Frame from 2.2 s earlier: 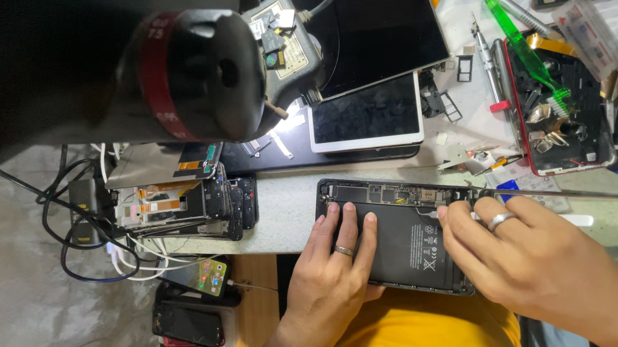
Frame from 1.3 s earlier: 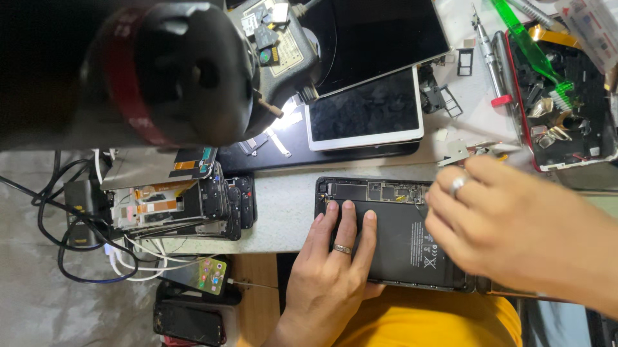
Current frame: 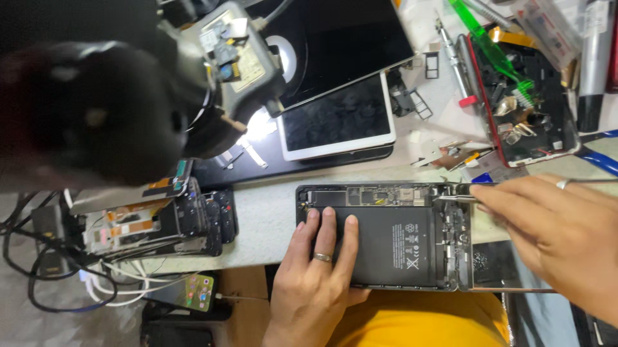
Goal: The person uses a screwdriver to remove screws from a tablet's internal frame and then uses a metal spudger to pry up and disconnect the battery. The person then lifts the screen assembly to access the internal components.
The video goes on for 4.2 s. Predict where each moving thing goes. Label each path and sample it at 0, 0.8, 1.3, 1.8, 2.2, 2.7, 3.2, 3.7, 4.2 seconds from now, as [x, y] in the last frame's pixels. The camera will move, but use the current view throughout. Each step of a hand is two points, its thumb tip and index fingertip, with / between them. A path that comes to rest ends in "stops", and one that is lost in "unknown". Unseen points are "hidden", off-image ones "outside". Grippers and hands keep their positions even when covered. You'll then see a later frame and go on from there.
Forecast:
curved metal tweezers: [460, 198] [461, 197] [457, 196] [456, 193] [457, 192] [468, 207] [460, 206] [463, 198] [463, 195]
right hand: [501, 223]/[476, 185] [503, 236]/[479, 197] [482, 220]/[475, 194] [490, 220]/[470, 190] [485, 209]/[470, 189] [500, 240]/[487, 212] [502, 241]/[482, 208] [488, 215]/[486, 196] [481, 211]/[486, 191]

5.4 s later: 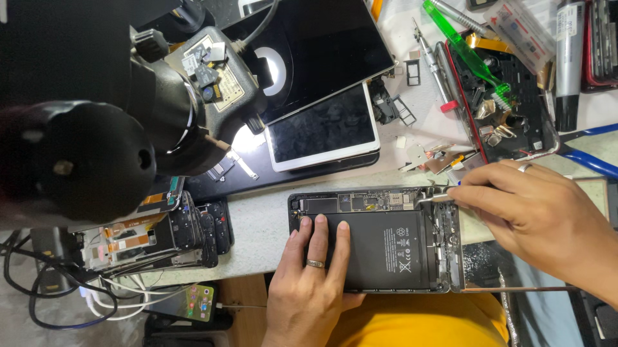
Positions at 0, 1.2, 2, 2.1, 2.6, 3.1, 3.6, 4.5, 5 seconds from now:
curved metal tweezers: [440, 198] [359, 216] [360, 223] [360, 224] [359, 225] [365, 223] [367, 228] [370, 228] [371, 224]
left hand: [357, 304]/[344, 225] [358, 298]/[330, 228] [360, 296]/[334, 230] stops
right hand: [478, 214]/[458, 195] [389, 237]/[371, 214] [398, 248]/[372, 217] [395, 249]/[369, 217] [393, 252]/[371, 220] [405, 255]/[378, 222] [399, 259]/[380, 221] [402, 260]/[378, 224] [409, 260]/[382, 225]

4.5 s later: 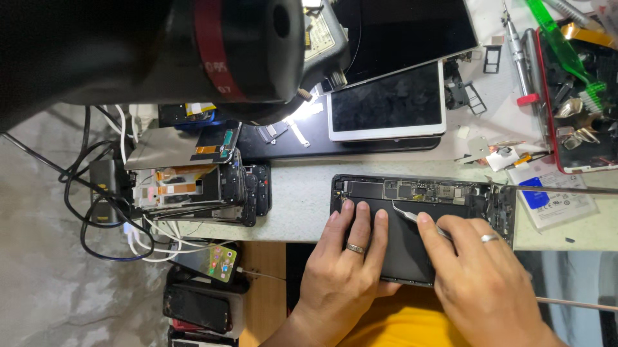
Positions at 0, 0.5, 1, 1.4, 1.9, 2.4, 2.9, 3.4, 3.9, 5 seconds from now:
curved metal tweezers: [414, 218] [416, 215] [413, 219] [502, 211] [525, 217] [436, 213] [435, 223] [448, 218] [391, 211] [396, 210]
left hand: [391, 285]/[382, 214] [392, 283]/[382, 214] [393, 280]/[382, 213] [392, 283]/[382, 214] [386, 293]/[383, 215] [389, 295]/[383, 216] [389, 289]/[381, 215] [398, 289]/[382, 217] [399, 285]/[381, 218] [399, 275]/[374, 224]
right hand: [442, 256]/[425, 215] [450, 257]/[428, 216] [441, 254]/[425, 217] [512, 232]/[509, 211] [511, 218]/[514, 205] [472, 246]/[461, 221] [461, 262]/[457, 247] [438, 220]/[434, 204] [429, 230]/[416, 210] [454, 242]/[405, 203]

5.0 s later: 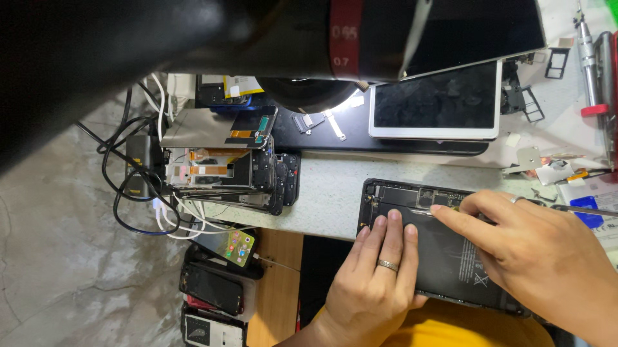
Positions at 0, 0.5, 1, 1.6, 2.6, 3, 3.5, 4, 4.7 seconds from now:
curved metal tweezers: [427, 213] [445, 224] [452, 232] [451, 234] [425, 215] [421, 214] [454, 204] [488, 232] [475, 239]
left hand: [428, 279]/[407, 224] [424, 277]/[407, 229] [431, 282]/[406, 229] [430, 281]/[406, 229] [422, 276]/[413, 235] [426, 277]/[417, 243] [423, 277]/[418, 242] [418, 274]/[428, 228] [432, 264]/[437, 225]
right hand: [486, 252]/[438, 207] [477, 259]/[442, 216] [470, 261]/[437, 218] [464, 260]/[436, 220] [459, 243]/[438, 212] [450, 249]/[434, 212] [485, 238]/[473, 204] [521, 271]/[508, 232] [510, 300]/[499, 243]

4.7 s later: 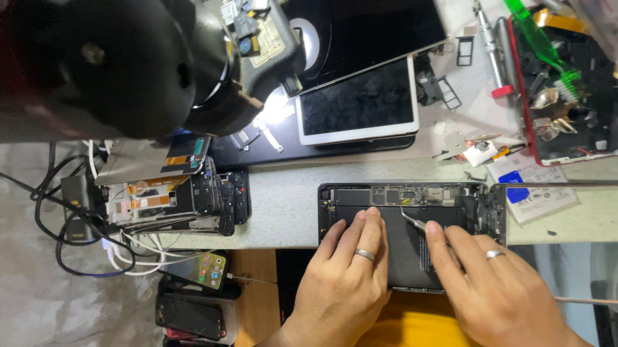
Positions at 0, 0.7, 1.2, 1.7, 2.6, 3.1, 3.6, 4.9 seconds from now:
curved metal tweezers: [419, 225] [421, 225] [455, 227] [441, 227] [488, 231] [467, 232] [465, 230] [474, 191]
left hand: [378, 259]/[377, 219] [375, 257]/[376, 220] [375, 270]/[378, 219] [377, 274]/[378, 218] [381, 274]/[381, 215] [378, 267]/[380, 216] [379, 272]/[379, 217] [376, 258]/[379, 221]
right hand: [459, 279]/[439, 226] [461, 279]/[436, 230] [475, 272]/[472, 230] [472, 289]/[461, 233] [511, 270]/[506, 232] [517, 292]/[491, 235] [510, 296]/[490, 234] [514, 235]/[496, 190]

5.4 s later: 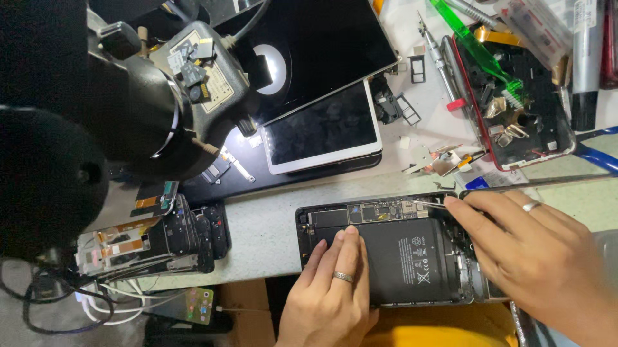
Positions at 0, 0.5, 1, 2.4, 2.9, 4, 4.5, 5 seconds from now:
tablet front glass panel with black frame: [570, 204] [570, 204] [570, 204] [571, 229] [563, 232] [561, 244] [571, 272] [569, 294]
left hand: [362, 291]/[354, 240] [365, 293]/[356, 241] [359, 274]/[358, 239] [393, 306]/[392, 232] [440, 314]/[439, 221] [330, 277]/[294, 238] [333, 277]/[317, 252] [441, 244]/[437, 191]
right hand: [480, 244]/[455, 200] [471, 232]/[457, 197] [473, 238]/[457, 201] outside outside/[613, 272] [551, 332]/[533, 258] [509, 332]/[527, 265] [496, 331]/[527, 276]

